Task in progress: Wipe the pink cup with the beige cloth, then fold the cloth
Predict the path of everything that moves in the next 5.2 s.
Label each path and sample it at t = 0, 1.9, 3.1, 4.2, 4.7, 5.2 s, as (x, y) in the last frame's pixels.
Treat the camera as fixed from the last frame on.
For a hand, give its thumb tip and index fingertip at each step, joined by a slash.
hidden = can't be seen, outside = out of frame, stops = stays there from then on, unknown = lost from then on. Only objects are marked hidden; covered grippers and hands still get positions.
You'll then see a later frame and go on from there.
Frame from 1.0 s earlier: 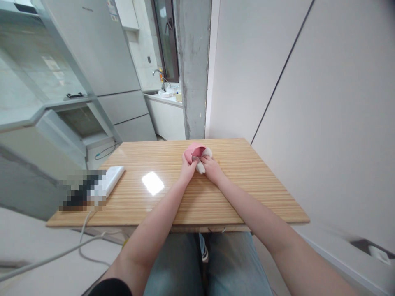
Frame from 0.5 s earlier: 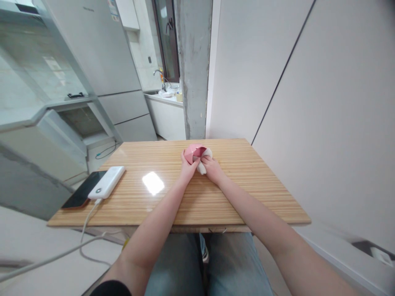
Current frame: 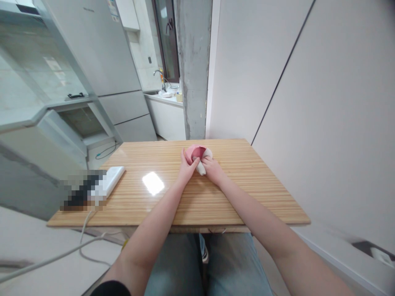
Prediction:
beige cloth: (202, 165) (201, 165) (200, 167) (198, 167) (201, 166) (211, 156)
right hand: (200, 168)/(197, 164) (198, 167)/(195, 163) (200, 168)/(197, 165) (198, 168)/(196, 167) (199, 168)/(196, 165) (206, 162)/(204, 151)

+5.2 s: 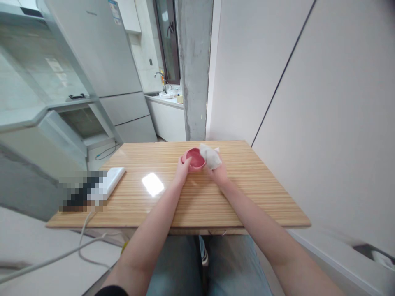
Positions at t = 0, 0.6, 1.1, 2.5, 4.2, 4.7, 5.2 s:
pink cup: (195, 160) (189, 154) (197, 163) (194, 161) hidden (184, 159) (197, 163)
beige cloth: (210, 157) (199, 161) (208, 158) (204, 157) (203, 157) (197, 162) (212, 164)
left hand: (191, 158)/(188, 156) (187, 154)/(182, 154) (194, 155)/(193, 156) (190, 153)/(196, 154) unknown
right hand: (206, 164)/(204, 152) (203, 170)/(197, 157) (209, 162)/(204, 156) (206, 164)/(201, 155) (205, 167)/(200, 157) (199, 171)/(193, 159) (209, 157)/(205, 157)

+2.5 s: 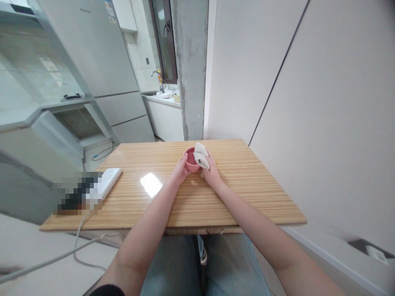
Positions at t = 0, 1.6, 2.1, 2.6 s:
pink cup: (191, 160) hidden (182, 159) (195, 162)
beige cloth: (201, 156) (200, 157) (195, 161) (210, 163)
right hand: (203, 163)/(199, 155) (203, 166)/(198, 157) (197, 170)/(191, 158) (207, 156)/(202, 156)

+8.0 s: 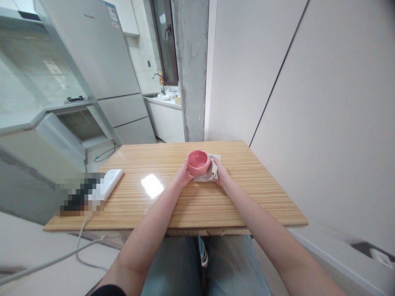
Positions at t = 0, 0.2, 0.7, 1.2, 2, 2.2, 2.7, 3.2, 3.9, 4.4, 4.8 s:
pink cup: (198, 163) (198, 164) (194, 157) (212, 160) (236, 156) (237, 156) (242, 155) stops
beige cloth: (211, 170) (211, 170) (207, 173) (207, 173) (207, 173) (206, 170) (203, 170) (188, 171) (193, 169) stops
left hand: (190, 156)/(197, 156) (188, 156)/(197, 157) (185, 154)/(193, 151) (206, 168)/(206, 160) (203, 182)/(207, 178) (202, 179)/(205, 179) (193, 162)/(193, 159) (167, 164)/(162, 157) (169, 164)/(165, 163) (169, 166)/(170, 166) (170, 167)/(171, 165)
right hand: (212, 157)/(204, 158) (211, 156)/(202, 159) (215, 155)/(219, 148) unknown

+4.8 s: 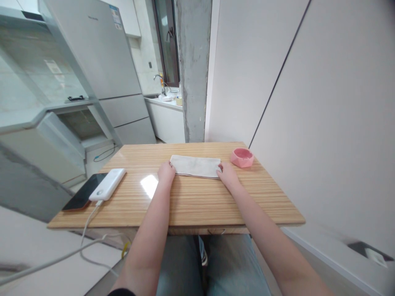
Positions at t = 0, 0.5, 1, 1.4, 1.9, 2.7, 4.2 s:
beige cloth: (196, 166) (195, 166) (195, 168) (192, 162) (197, 171) (249, 182) (258, 183)
left hand: (172, 167)/(172, 165) (172, 164)/(172, 166) (168, 165)/(168, 161) (200, 168)/(205, 163) (209, 171)/(209, 165) (195, 166)/(196, 169) (197, 173)/(202, 169)
right hand: (219, 170)/(217, 166) (218, 171)/(216, 168) (213, 173)/(213, 168) (206, 171)/(203, 166) (211, 170)/(207, 162) (251, 186)/(251, 179) (197, 168)/(193, 169)

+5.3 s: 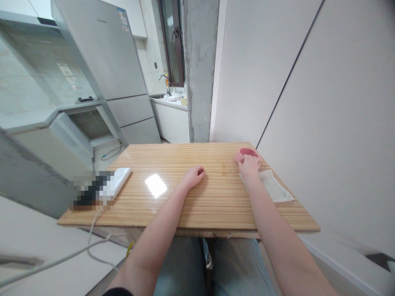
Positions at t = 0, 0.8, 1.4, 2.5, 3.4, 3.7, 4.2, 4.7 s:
pink cup: (248, 155) (170, 151) (144, 157) stops
beige cloth: (272, 187) (272, 187) (272, 187) (155, 180) (136, 186) stops
left hand: (204, 173)/(204, 175) (175, 160)/(172, 157) (151, 165)/(148, 161) (144, 177)/(147, 164) (188, 163)/(189, 161) (208, 168)/(212, 164) (207, 170)/(213, 166) (154, 161)/(149, 158)
right hand: (239, 160)/(241, 159) (215, 165)/(213, 157) (226, 168)/(226, 163) (212, 164)/(210, 158) (210, 160)/(208, 156) (209, 166)/(206, 157) (206, 167)/(204, 161) (207, 165)/(205, 163)

